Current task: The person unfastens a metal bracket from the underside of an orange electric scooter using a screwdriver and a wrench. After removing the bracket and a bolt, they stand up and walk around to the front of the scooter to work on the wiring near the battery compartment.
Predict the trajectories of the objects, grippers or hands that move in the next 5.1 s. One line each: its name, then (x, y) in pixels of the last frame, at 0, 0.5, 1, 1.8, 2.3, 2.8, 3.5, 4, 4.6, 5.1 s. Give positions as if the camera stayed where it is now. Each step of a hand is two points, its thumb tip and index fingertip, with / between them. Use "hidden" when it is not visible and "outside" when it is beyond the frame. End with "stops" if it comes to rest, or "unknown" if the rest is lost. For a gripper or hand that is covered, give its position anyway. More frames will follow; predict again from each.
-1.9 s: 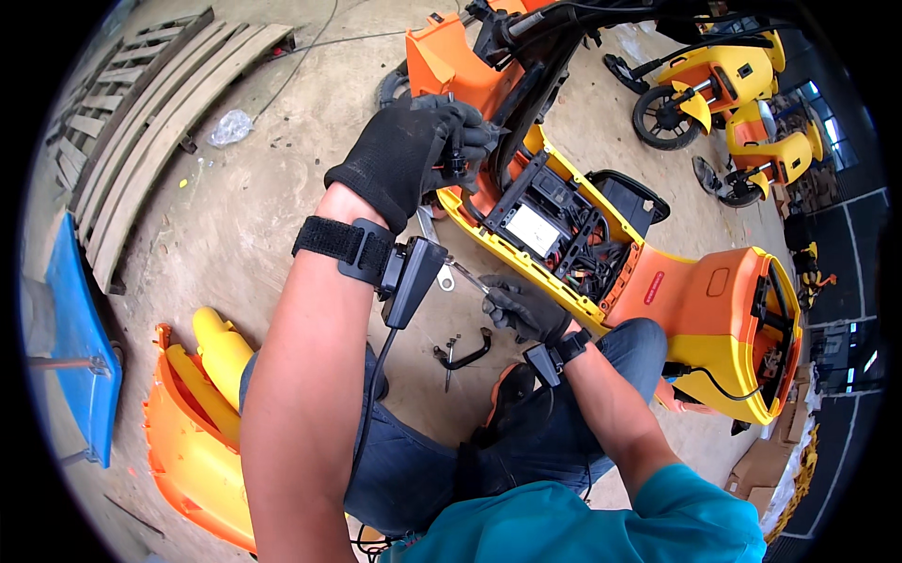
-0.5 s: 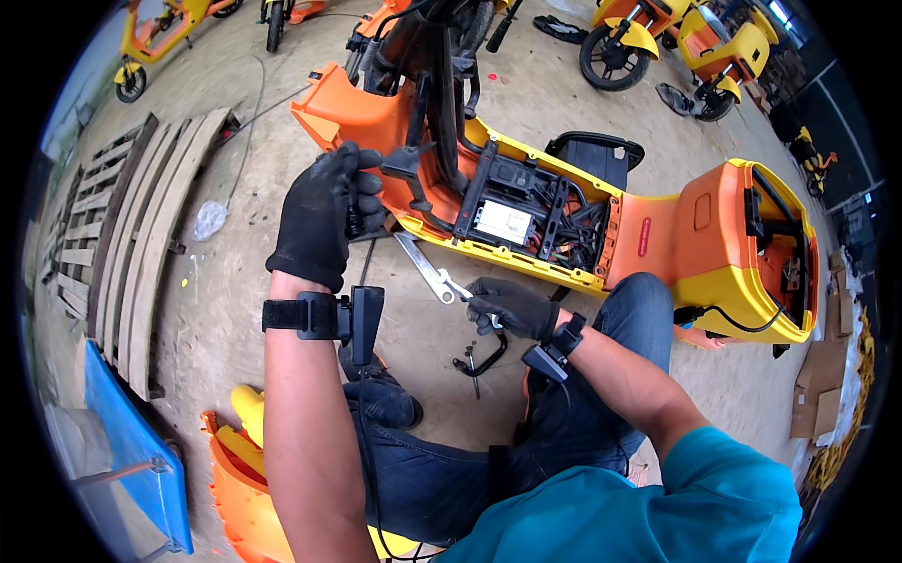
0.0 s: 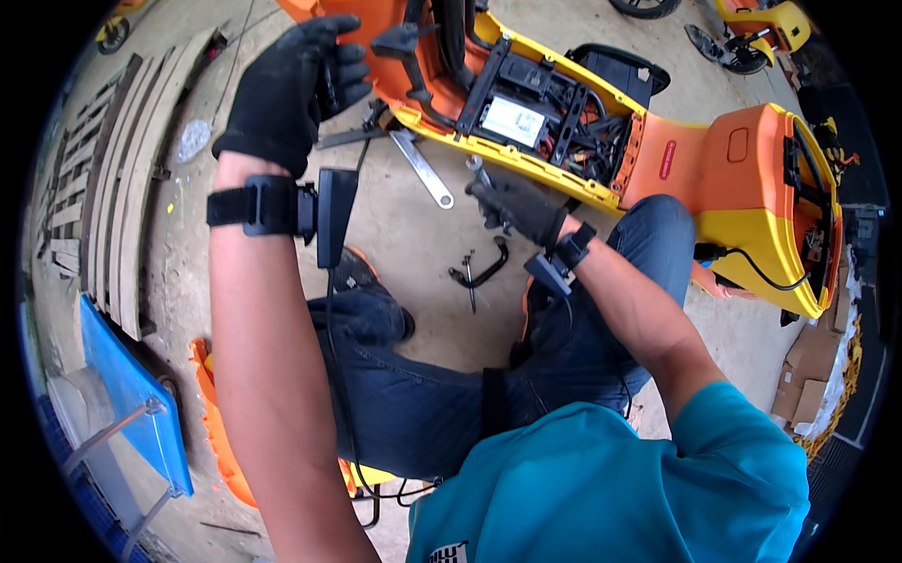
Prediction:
small silver wrench: (486, 184) (489, 225) (472, 266) (476, 261) (476, 253) (464, 231) (480, 229) (466, 257) (465, 259) (460, 264)
curved black metal bracket: (488, 273) (488, 273) (486, 278) (488, 305) stops
left hand: (321, 31)/(353, 25) (340, 17)/(367, 25) (339, 18)/(372, 31) (327, 29)/(359, 41) (328, 27)/(357, 35) (297, 31)/(328, 25) (304, 1)/(297, 19) outside/(308, 5) outside/(297, 8) outside/(302, 2)
right hand: (476, 187)/(474, 200) (488, 238)/(492, 244) (469, 278)/(476, 272) (474, 271)/(487, 270) (473, 265)/(480, 266) (464, 239)/(468, 246) (475, 237)/(478, 243) (473, 264)/(476, 264) stops

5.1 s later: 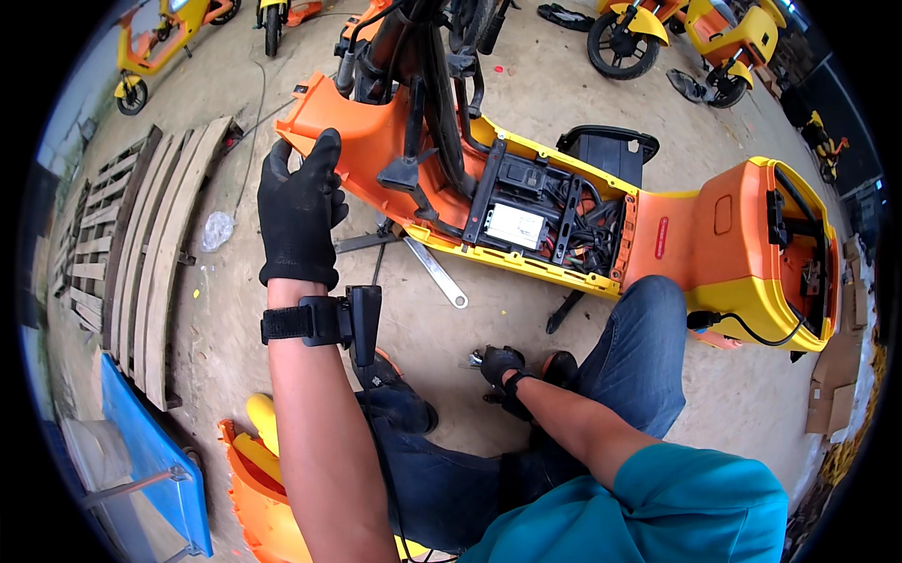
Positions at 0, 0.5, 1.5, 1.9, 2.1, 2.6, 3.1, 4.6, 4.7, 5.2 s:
small silver wrench: (476, 359) (473, 379) stops
left hand: (340, 132)/(311, 134) (346, 132)/(310, 139) (345, 131)/(311, 133) (340, 125)/(329, 129) (340, 125)/(330, 131) (332, 125)/(324, 153) (338, 123)/(326, 152) (341, 130)/(321, 133) (338, 129)/(326, 135) (336, 127)/(329, 135)
right hand: (489, 361)/(490, 358) (485, 368)/(490, 363) (448, 248)/(444, 246) (446, 251)/(441, 248) (447, 251)/(442, 245) (485, 257)/(483, 250) (480, 251)/(478, 254) (482, 255)/(480, 252) stops

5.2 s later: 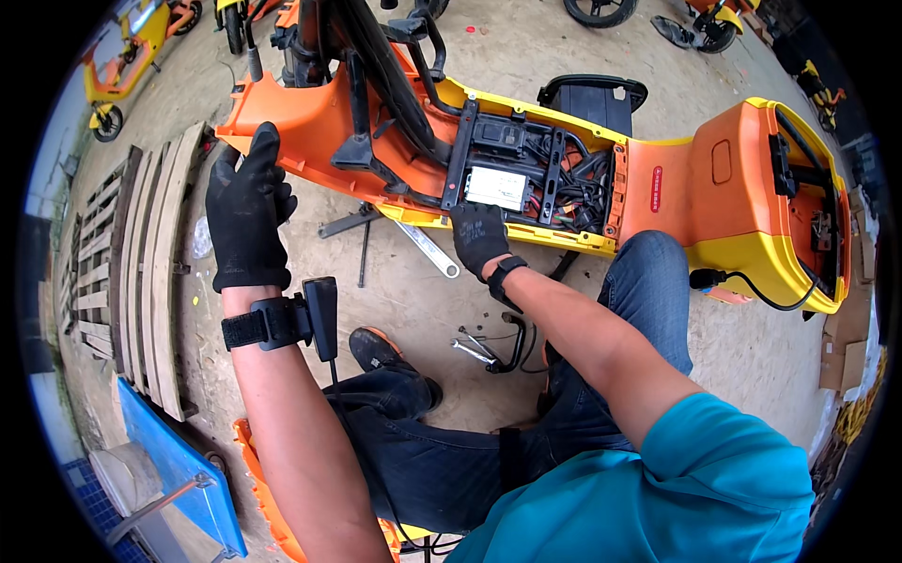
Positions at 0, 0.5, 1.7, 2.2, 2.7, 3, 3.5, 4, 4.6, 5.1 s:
left hand: (268, 125)/(268, 133) (274, 125)/(268, 138) (279, 127)/(260, 135) (308, 135)/(278, 138) (334, 163)/(324, 166) (388, 183)/(386, 185) (451, 223)/(444, 223) (467, 229)/(461, 227) (453, 224)/(441, 228) (459, 222)/(448, 228)
right hand: (462, 227)/(459, 221) (461, 226)/(457, 219) (463, 234)/(463, 217) (465, 232)/(463, 215) (470, 230)/(469, 211) (459, 254)/(456, 235) (457, 285)/(433, 282) (465, 271)/(447, 281) (465, 269)/(450, 284) (471, 264)/(453, 276)

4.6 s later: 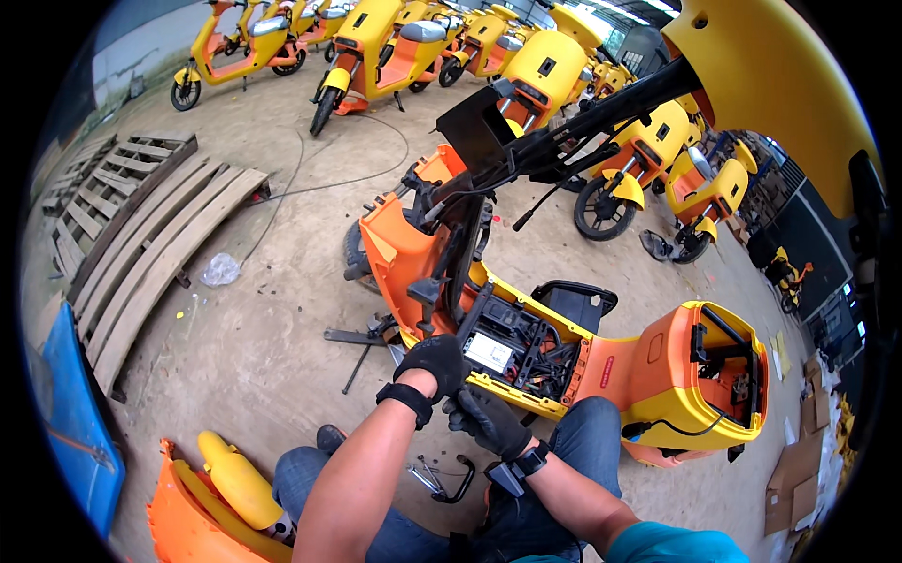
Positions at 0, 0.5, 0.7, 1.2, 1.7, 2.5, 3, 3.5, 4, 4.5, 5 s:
left hand: (464, 364)/(452, 365) (466, 364)/(455, 367) (464, 368)/(451, 368) (470, 373)/(454, 372) (482, 367)/(462, 366) (482, 355)/(470, 350) (462, 345)/(447, 343) (425, 325)/(409, 318) (414, 290)/(385, 286) (421, 290)/(399, 287) (401, 297)/(387, 279)
right hand: (469, 393)/(452, 402) (475, 391)/(456, 398) (473, 390)/(455, 396) (477, 390)/(457, 396) (481, 386)/(463, 395) (462, 414)/(458, 418) (449, 453)/(454, 451) (446, 457)/(451, 451) (444, 460)/(450, 454) (444, 451)/(443, 446) (445, 431)/(445, 439)

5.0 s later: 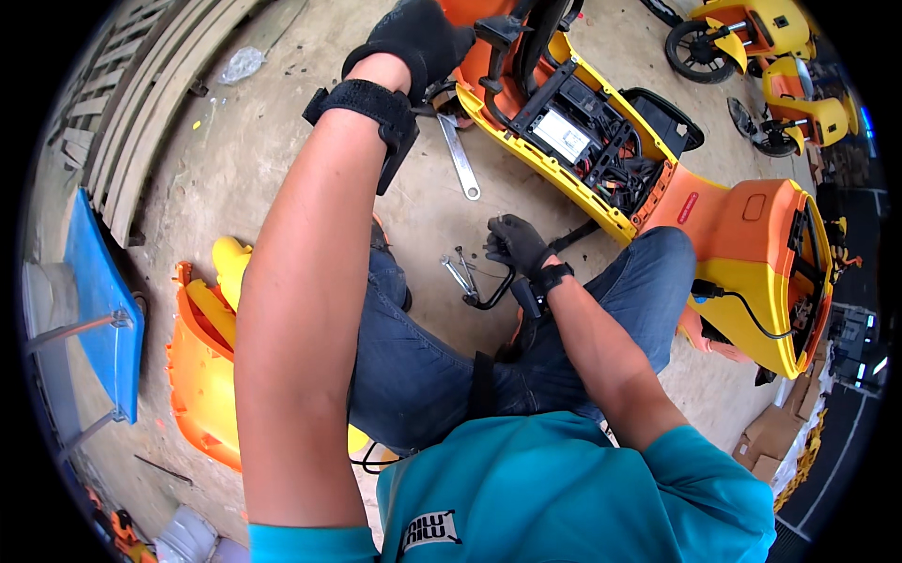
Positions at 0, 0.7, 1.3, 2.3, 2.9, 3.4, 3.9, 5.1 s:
small metal bolt: (495, 222) hidden hidden hidden hidden hidden hidden (441, 229)
left hand: (470, 29)/(451, 12) (458, 32)/(447, 12) (455, 47)/(425, 45) (446, 105)/(421, 93) (430, 132)/(410, 137) (502, 34)/(478, 40) (470, 139)/(447, 139) (471, 179)/(444, 170)
right hand: (495, 221)/(493, 230) (526, 211)/(519, 223) (521, 222)/(519, 229) (799, 241)/(798, 221) (792, 254)/(799, 244) (611, 168)/(602, 171) (475, 276)/(475, 271) (445, 243)/(448, 251)

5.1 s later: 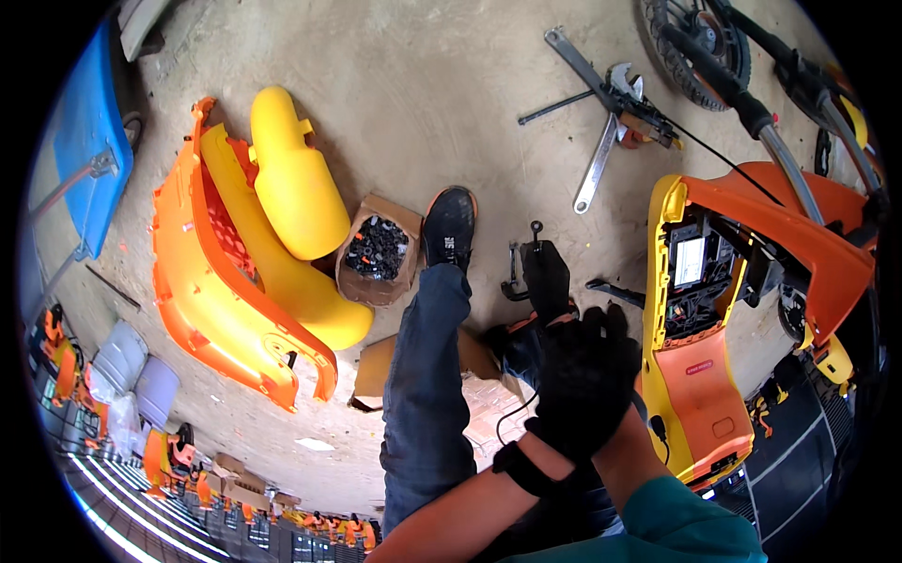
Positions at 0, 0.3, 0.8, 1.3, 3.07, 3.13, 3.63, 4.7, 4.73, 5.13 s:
black-handled screwdriver: hidden hidden (426, 363) (348, 455) hidden hidden hidden hidden hidden hidden
small metal bolt: (537, 232) (545, 260) (459, 353) hidden hidden hidden hidden hidden hidden hidden
left hand: (631, 351)/(621, 312) (574, 300)/(515, 250) (413, 352)/(414, 329) (356, 496)/(359, 445) unknown
right hand: (533, 251)/(529, 257) (533, 288)/(521, 285) (455, 376)/(456, 352) (398, 465)/(362, 428) unknown

